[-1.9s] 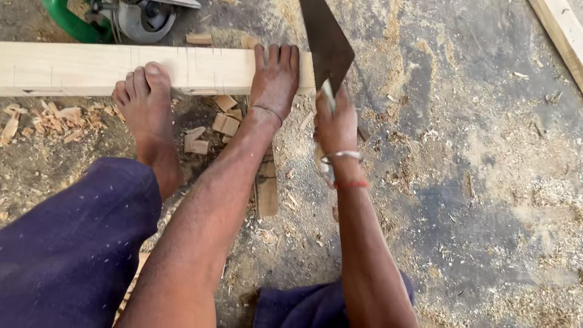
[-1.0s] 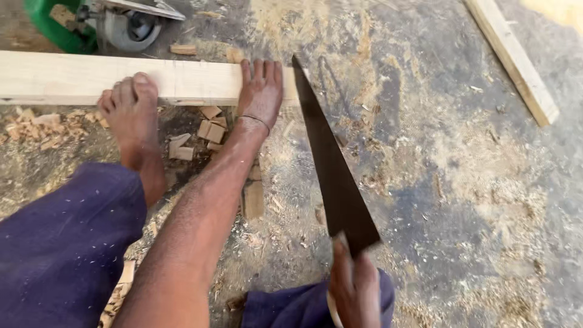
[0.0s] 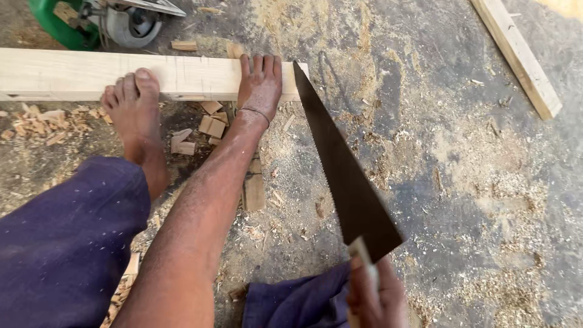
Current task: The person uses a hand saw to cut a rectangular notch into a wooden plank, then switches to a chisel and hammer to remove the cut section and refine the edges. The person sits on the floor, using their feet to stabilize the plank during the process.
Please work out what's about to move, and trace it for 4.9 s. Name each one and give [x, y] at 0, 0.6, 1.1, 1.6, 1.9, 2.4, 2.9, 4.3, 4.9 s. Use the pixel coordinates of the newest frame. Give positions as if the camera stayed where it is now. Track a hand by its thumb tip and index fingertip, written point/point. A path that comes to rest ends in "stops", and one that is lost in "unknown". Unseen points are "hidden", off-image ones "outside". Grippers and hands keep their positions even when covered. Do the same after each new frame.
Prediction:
hand saw with white handle: [348, 182] [319, 187] [305, 68] [309, 191] [347, 189] [330, 176] [320, 165] [315, 107] [312, 175]
right hand: [345, 258]/[351, 244] [315, 250]/[313, 262] [305, 138]/[306, 136] [315, 260]/[310, 257] [354, 265]/[353, 254] [339, 241]/[337, 233] [315, 246]/[313, 222] [325, 183]/[318, 160] [307, 244]/[305, 240]

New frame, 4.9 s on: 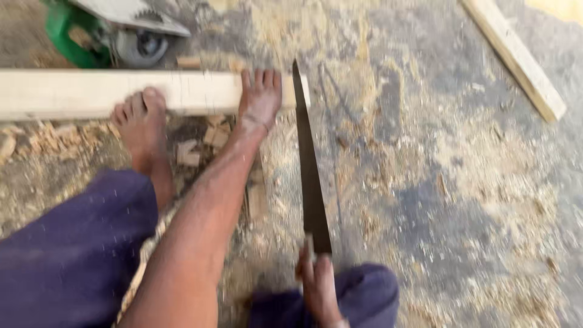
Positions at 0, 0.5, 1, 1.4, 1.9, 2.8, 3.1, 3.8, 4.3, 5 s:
hand saw with white handle: [312, 187] [330, 179] [308, 86] [314, 173] [326, 167] [334, 194] [325, 179] [322, 213] [330, 202] [314, 148]
left hand: [271, 91]/[277, 60] [273, 94]/[278, 59] [270, 90]/[276, 60] [262, 100]/[274, 65] [265, 95]/[276, 62] [264, 90]/[271, 64] [270, 87]/[274, 63] [273, 88]/[274, 63] [263, 85]/[270, 54] [259, 96]/[270, 61]
right hand: [309, 256]/[306, 252] [337, 264]/[329, 241] [319, 155]/[318, 145] [305, 247]/[303, 242] [327, 228]/[322, 240] [337, 260]/[331, 268] [327, 239]/[322, 249] [312, 282]/[326, 274] [329, 256]/[324, 274] [313, 214]/[314, 187]

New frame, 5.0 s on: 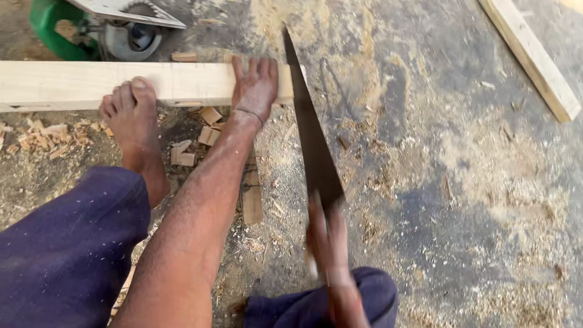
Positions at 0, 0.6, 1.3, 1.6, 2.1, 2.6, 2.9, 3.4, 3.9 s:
hand saw with white handle: [315, 146] [342, 245] [319, 168] stops
left hand: [260, 92]/[271, 55] [261, 97]/[269, 61] [201, 53]/[186, 43] outside outside [105, 293]/[111, 266] [143, 318]/[149, 290] outside/[117, 305] outside
right hand: [312, 214]/[315, 186] [328, 277]/[324, 274] [325, 213]/[330, 202] [321, 214]/[323, 203] [325, 215]/[322, 207] outside/[176, 304] outside/[178, 320] outside [317, 205]/[309, 204]

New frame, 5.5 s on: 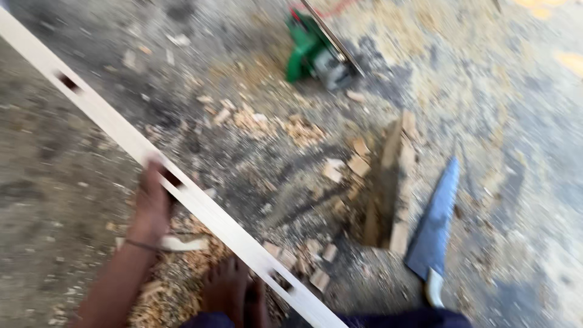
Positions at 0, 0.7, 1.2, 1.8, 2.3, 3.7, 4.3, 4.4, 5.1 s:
long pale plank with mortises: [150, 157] [192, 149] [199, 151] [185, 142] [188, 133] [164, 139] [189, 123] [192, 123] [151, 89]
weathered wooden support block: [390, 182] [390, 182] [399, 185] [275, 175] [266, 183] [270, 190] [275, 196] [283, 197] [283, 197]
left hand: [151, 158]/[177, 180] [202, 174]/[206, 180] [182, 167]/[192, 173] [178, 164]/[193, 171] [188, 146]/[197, 157] [173, 156]/[186, 163] [201, 136]/[213, 148] [209, 135]/[217, 151] [247, 202]/[229, 169]
right hand: [375, 291]/[357, 299] [378, 202]/[387, 191] [397, 234]/[407, 216] [265, 213]/[280, 205] [311, 220]/[305, 213] [301, 210]/[271, 159] [306, 220]/[285, 164] [307, 217]/[290, 162] [273, 207]/[280, 188]

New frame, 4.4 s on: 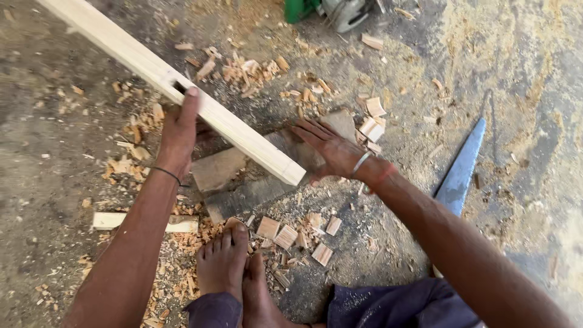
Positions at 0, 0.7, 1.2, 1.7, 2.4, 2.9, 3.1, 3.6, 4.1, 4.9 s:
long pale plank with mortises: [164, 78] [90, 27] [153, 89] stops
wide chisel with thick wooden handle: [122, 243] [122, 243] [122, 243] [122, 243] [122, 243] [122, 243] [122, 243] [91, 183] [322, 131] [330, 136]
adze hammer with wooden handle: hidden hidden hidden outside outside outside outside outside [468, 300] [470, 286]
left hand: [192, 91]/[206, 111] [243, 168]/[221, 132] [224, 197]/[215, 162] [261, 225]/[249, 201] [237, 200]/[244, 193] [62, 227]/[59, 219] [109, 226]/[97, 226] [158, 145]/[158, 125] [368, 157]/[353, 118] [357, 154]/[346, 141]
right hand: [309, 185]/[290, 124] [272, 175]/[280, 153] [422, 258]/[413, 243] [443, 299]/[428, 281] unknown

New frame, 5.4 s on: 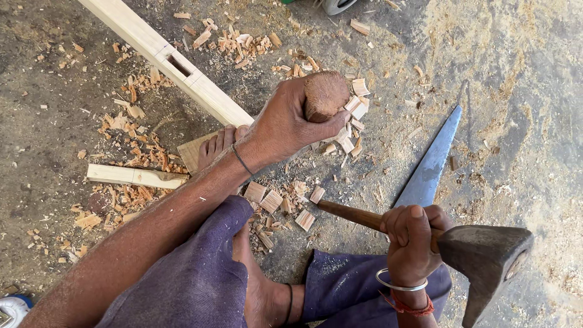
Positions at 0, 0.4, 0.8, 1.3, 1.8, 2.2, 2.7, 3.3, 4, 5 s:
wide chisel with thick wooden handle: [322, 106] [331, 115] [322, 112] [323, 113] [309, 113] [287, 119] [265, 125] [286, 104] [294, 105] [299, 104]
adze hammer with wooden handle: [435, 240] [435, 239] [543, 218] [523, 151] [537, 123] [421, 117] [367, 128] [414, 231] [427, 226] [438, 225]
left hand: [346, 121]/[335, 114] [351, 129]/[345, 97] [343, 132]/[339, 98] [341, 129]/[338, 105] [327, 126]/[324, 108] [309, 133]/[300, 130] [290, 139]/[281, 129] [316, 113]/[305, 113] [323, 112]/[311, 108] [328, 117]/[314, 106]
right hand: [419, 208]/[415, 233] [417, 209]/[414, 232] outside/[514, 225] [515, 148]/[476, 133] [470, 117]/[449, 160] [375, 139]/[374, 141] [356, 147]/[354, 140] [376, 197]/[377, 213] [406, 195]/[401, 209] [417, 193]/[412, 212]

